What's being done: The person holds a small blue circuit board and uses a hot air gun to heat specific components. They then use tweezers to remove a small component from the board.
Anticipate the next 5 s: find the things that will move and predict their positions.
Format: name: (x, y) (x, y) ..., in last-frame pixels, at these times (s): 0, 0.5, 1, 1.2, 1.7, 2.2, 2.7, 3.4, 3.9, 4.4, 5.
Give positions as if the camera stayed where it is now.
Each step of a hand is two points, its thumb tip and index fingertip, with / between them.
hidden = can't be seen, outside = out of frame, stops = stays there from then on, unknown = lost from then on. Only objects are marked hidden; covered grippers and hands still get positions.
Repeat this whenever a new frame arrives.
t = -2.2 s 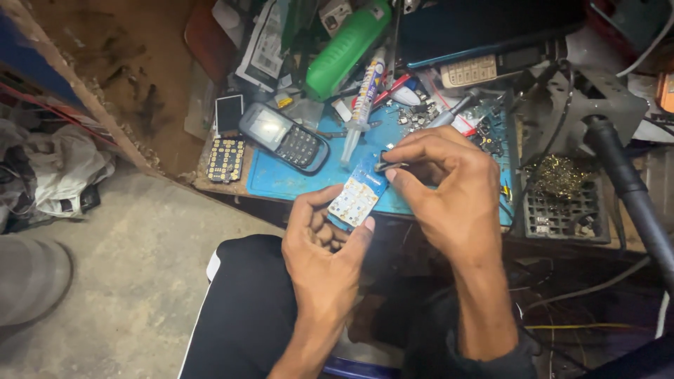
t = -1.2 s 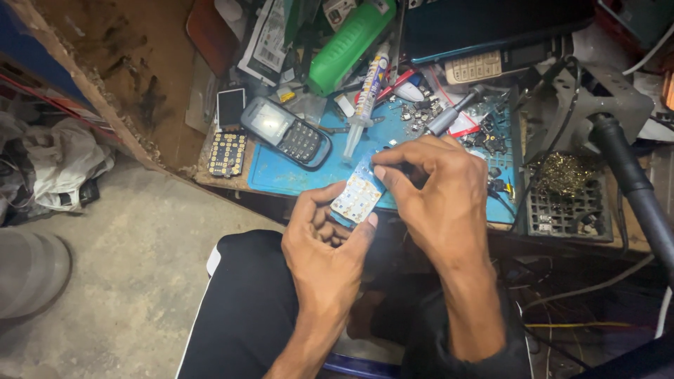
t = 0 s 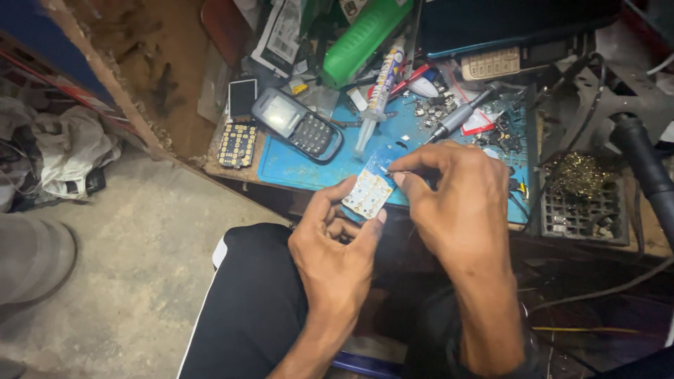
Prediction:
small grey cleaning wad: hidden hidden hidden hidden hidden hidden hidden hidden (455, 125) (435, 63) (423, 87)
left hand: (381, 214)/(355, 179) (378, 216)/(354, 178) (377, 215)/(354, 178) (378, 216)/(355, 177) (376, 217)/(354, 178) (376, 217)/(353, 179) (378, 219)/(356, 180) (376, 219)/(353, 179) (373, 217)/(351, 179) (372, 218)/(349, 179) (367, 224)/(343, 183)
right hand: (400, 176)/(399, 162) (396, 169)/(396, 157) (389, 159)/(395, 147) (397, 170)/(400, 160) (384, 168)/(387, 154) (396, 173)/(397, 158) (397, 173)/(398, 161) (386, 157)/(387, 146) (457, 121)/(479, 105) (453, 70)/(446, 51) (474, 82)/(461, 54)

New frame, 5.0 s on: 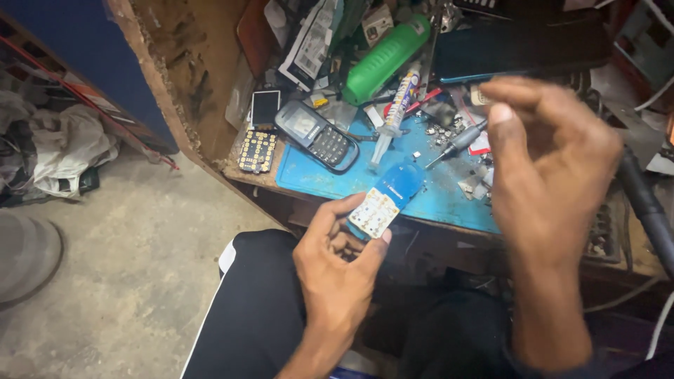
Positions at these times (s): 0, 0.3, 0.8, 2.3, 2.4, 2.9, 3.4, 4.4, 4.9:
small blue circuit board with white keypad: (384, 201) (388, 205) (411, 210) (415, 212) (415, 210) (413, 210) (412, 210) (410, 203) (394, 212)
left hand: (386, 235)/(365, 196) (392, 238)/(366, 197) (413, 248)/(390, 201) (399, 241)/(396, 203) (398, 241)/(393, 203) (390, 237)/(392, 207) (391, 233)/(389, 204) (399, 240)/(378, 202) (384, 253)/(359, 213)
right hand: (498, 115)/(489, 90) (452, 196)/(468, 167) (422, 222)/(432, 207) (429, 224)/(426, 208) (423, 228)/(422, 208) (411, 237)/(418, 205) (410, 240)/(416, 207) (416, 231)/(416, 200) (400, 243)/(410, 201)

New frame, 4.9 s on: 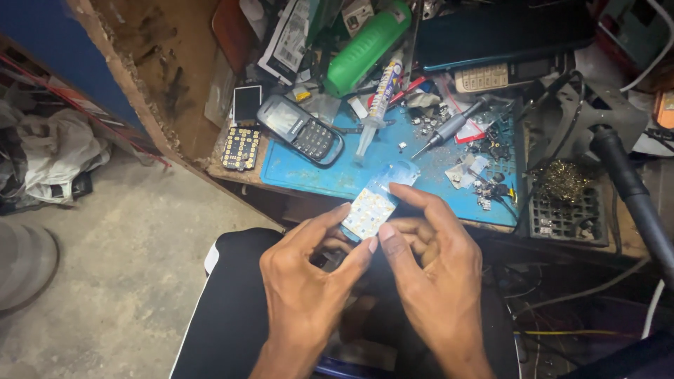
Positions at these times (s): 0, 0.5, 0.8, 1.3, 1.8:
small blue circuit board with white keypad: (379, 203) (373, 200) (379, 190) (389, 184) (390, 181)
left hand: (369, 245)/(344, 206) (355, 234)/(339, 194) (353, 221)/(347, 179) (348, 210)/(358, 167) (351, 198)/(346, 166)
right hand: (385, 234)/(395, 191) (412, 216)/(421, 186) (425, 210)/(430, 188) (427, 215)/(429, 195) (424, 217)/(420, 202)

